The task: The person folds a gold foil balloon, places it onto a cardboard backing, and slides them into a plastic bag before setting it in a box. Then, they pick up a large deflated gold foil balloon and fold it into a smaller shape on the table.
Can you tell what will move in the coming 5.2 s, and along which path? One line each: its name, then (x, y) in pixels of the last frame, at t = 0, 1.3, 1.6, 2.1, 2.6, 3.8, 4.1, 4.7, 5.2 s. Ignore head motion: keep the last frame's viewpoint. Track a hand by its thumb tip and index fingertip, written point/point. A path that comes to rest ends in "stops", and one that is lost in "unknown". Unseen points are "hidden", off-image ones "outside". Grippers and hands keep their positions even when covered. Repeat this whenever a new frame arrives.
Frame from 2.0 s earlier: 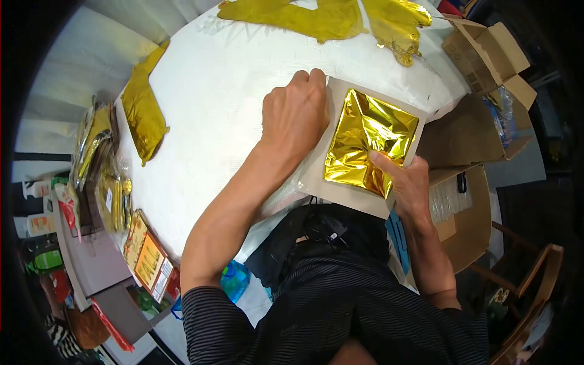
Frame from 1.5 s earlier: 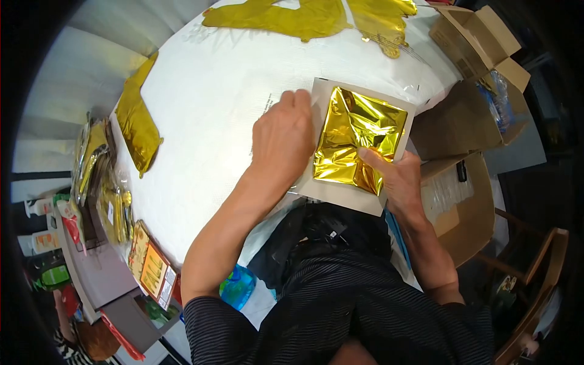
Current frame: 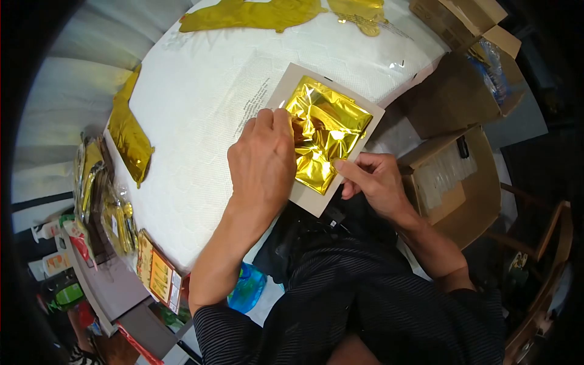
folded gold foil balloon on cardboard backing: (324, 134) (280, 131) (280, 128) (282, 151) (288, 152) (278, 151) (282, 156) (281, 147) (274, 152)
clear plastic bag with warning text: (272, 123) (267, 134) (267, 133) (275, 154) (282, 156) (272, 154) (278, 159) (274, 151) (265, 154)
left hand: (284, 134)/(283, 131) (303, 131)/(296, 127) (311, 141)/(307, 133) (302, 159)/(304, 144) (317, 202)/(322, 177) (297, 198)/(304, 176) (210, 125)/(202, 112) (231, 103)/(237, 108) (221, 101)/(238, 103)
right hand: (338, 162)/(339, 177) (308, 164)/(313, 178) (309, 164)/(313, 180) (332, 184)/(322, 186) (322, 177)/(316, 175) (317, 188)/(310, 186) (316, 183)/(310, 189) (323, 168)/(322, 176) (319, 173)/(319, 177)

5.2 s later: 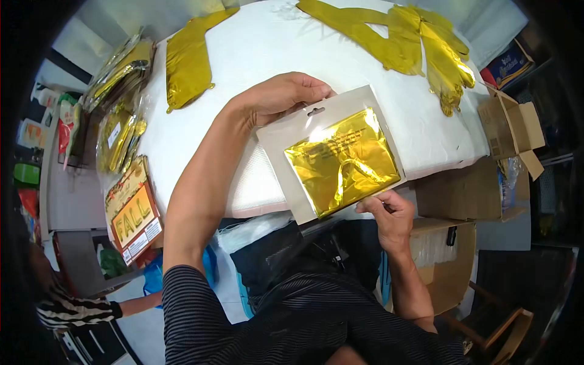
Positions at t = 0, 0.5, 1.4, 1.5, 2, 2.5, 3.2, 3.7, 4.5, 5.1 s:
folded gold foil balloon on cardboard backing: (342, 161) (336, 157) (301, 132) (300, 132) (302, 132) (307, 135) (308, 135) (308, 135) (299, 130) (293, 129)
clear plastic bag with warning text: (333, 157) (328, 157) (296, 133) (296, 134) (299, 136) (305, 137) (306, 137) (306, 137) (296, 131) (291, 131)
thin clear plastic straw: hidden hidden hidden hidden hidden hidden (376, 143) (366, 136) (353, 129) hidden
left hand: (331, 90)/(338, 101) (316, 78)/(326, 97) (273, 75)/(265, 85) (273, 76)/(265, 87) (281, 76)/(276, 74) (319, 107)/(328, 98) (317, 107)/(327, 98) (318, 108)/(329, 99) (343, 142)/(358, 116) (337, 134)/(349, 121)
right hand: (367, 199)/(364, 202) (362, 197)/(359, 195) (333, 46)/(326, 39) (328, 45)/(318, 38) (384, 93)/(381, 82) (414, 143)/(413, 136) (394, 160)/(394, 154) (376, 147)/(376, 139) (367, 137)/(368, 134) (381, 159)/(374, 156)

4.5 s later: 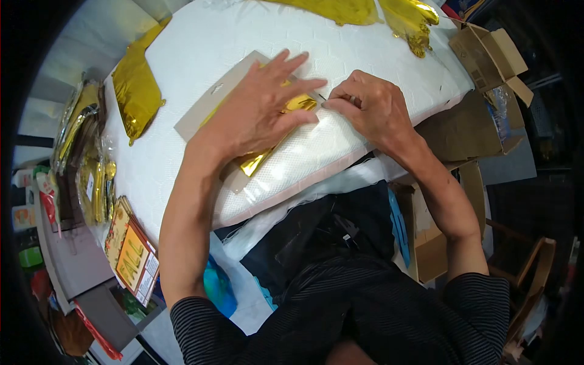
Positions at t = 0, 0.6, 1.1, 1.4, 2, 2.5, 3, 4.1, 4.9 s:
folded gold foil balloon on cardboard backing: (258, 117) (253, 117) (253, 117) (253, 117) (253, 117) (253, 117) (253, 117) (263, 140) (240, 100)
clear plastic bag with warning text: (255, 120) (251, 120) (251, 120) (251, 120) (251, 120) (251, 120) (251, 120) (258, 140) (231, 95)
clear adhesive liner strip: hidden hidden (295, 149) (300, 159) (293, 151) (343, 250) hidden hidden hidden
left hand: (311, 115)/(320, 81) (304, 108)/(312, 90) (300, 103)/(307, 90) (295, 102)/(307, 90) (294, 102)/(309, 89) (295, 101)/(308, 86) (275, 164)/(272, 105) (236, 186)/(230, 165) (176, 186)/(141, 167)
right hand: (338, 101)/(338, 98) (360, 120)/(351, 120) (338, 118)/(341, 116) (351, 153)/(357, 151) (331, 119)/(337, 112) (407, 247)/(401, 242) (446, 140)/(439, 120) (326, 133)/(348, 123) (256, 18)/(264, 14)

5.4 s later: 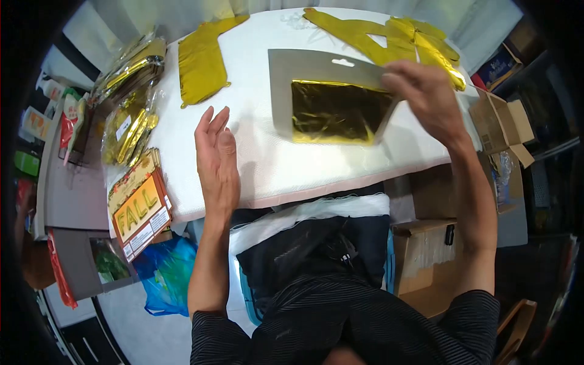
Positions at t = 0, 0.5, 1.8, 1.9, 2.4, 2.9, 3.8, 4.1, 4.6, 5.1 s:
folded gold foil balloon on cardboard backing: (339, 109) (363, 125) (452, 262) (447, 269) (409, 260) hidden hidden hidden hidden hidden
clear plastic bag with warning text: (332, 99) (360, 115) (454, 258) (450, 267) (411, 260) hidden hidden hidden hidden hidden
left hand: (228, 129)/(211, 108) (320, 141)/(314, 122) (328, 136)/(329, 137) (332, 137)/(332, 137) (331, 137)/(326, 136) (321, 138)/(322, 142) (335, 142)/(339, 144) (351, 89)/(349, 94) (359, 50)/(349, 42) (374, 35)/(362, 35)
right hand: (388, 77)/(385, 71) (415, 88)/(407, 94) (472, 259)/(475, 258) (461, 269)/(464, 266) (416, 266)/(417, 267) (437, 239)/(438, 236) (387, 67)/(386, 66) (383, 68)/(383, 67) (389, 57)/(393, 58) (389, 57)/(390, 58)

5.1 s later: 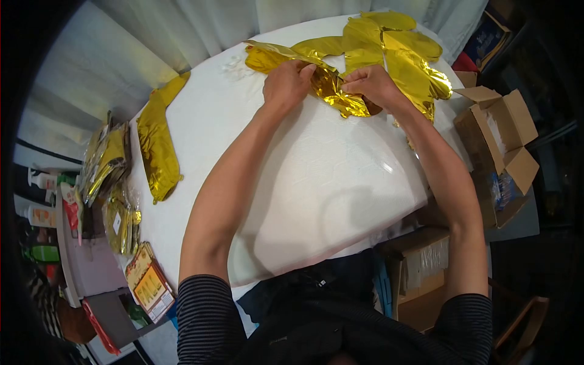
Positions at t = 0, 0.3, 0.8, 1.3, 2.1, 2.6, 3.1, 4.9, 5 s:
gold foil letter A balloon: (319, 68) (321, 70) (320, 68) (325, 56) (329, 57) (324, 61) (321, 62) outside outside
left hand: (316, 67)/(305, 67) (317, 65)/(303, 75) (329, 70)/(308, 82) (310, 83)/(301, 83) (319, 61)/(313, 57) (322, 78)/(307, 60) (318, 54)/(308, 62) (324, 82)/(304, 59) (324, 78)/(301, 55)
right hand: (343, 86)/(344, 85) (337, 86)/(346, 91) (339, 80)/(341, 82) (357, 37)/(360, 49) (337, 45)/(346, 52) (326, 56)/(331, 54) (321, 58)/(338, 66) unknown

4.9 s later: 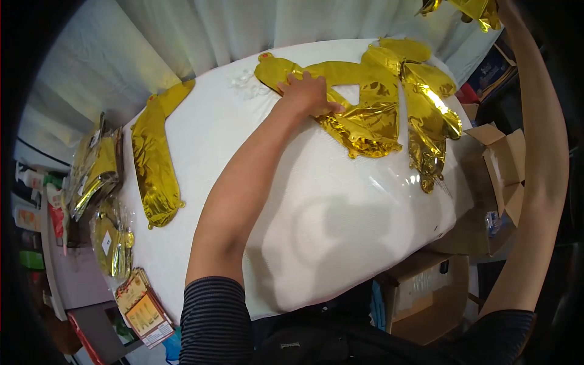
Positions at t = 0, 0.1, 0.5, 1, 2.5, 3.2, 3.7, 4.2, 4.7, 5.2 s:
gold foil letter A balloon: (470, 9) (467, 6) (300, 16) (280, 181) (259, 216) (253, 226) stops
left hand: (343, 112)/(322, 83) (343, 108)/(320, 80) (308, 40)/(391, 76) (188, 168)/(220, 146) (268, 265)/(240, 229) (141, 233)/(130, 218) (150, 201)/(149, 195) (149, 197)/(148, 192) (149, 211)/(152, 203) (151, 208)/(152, 201)

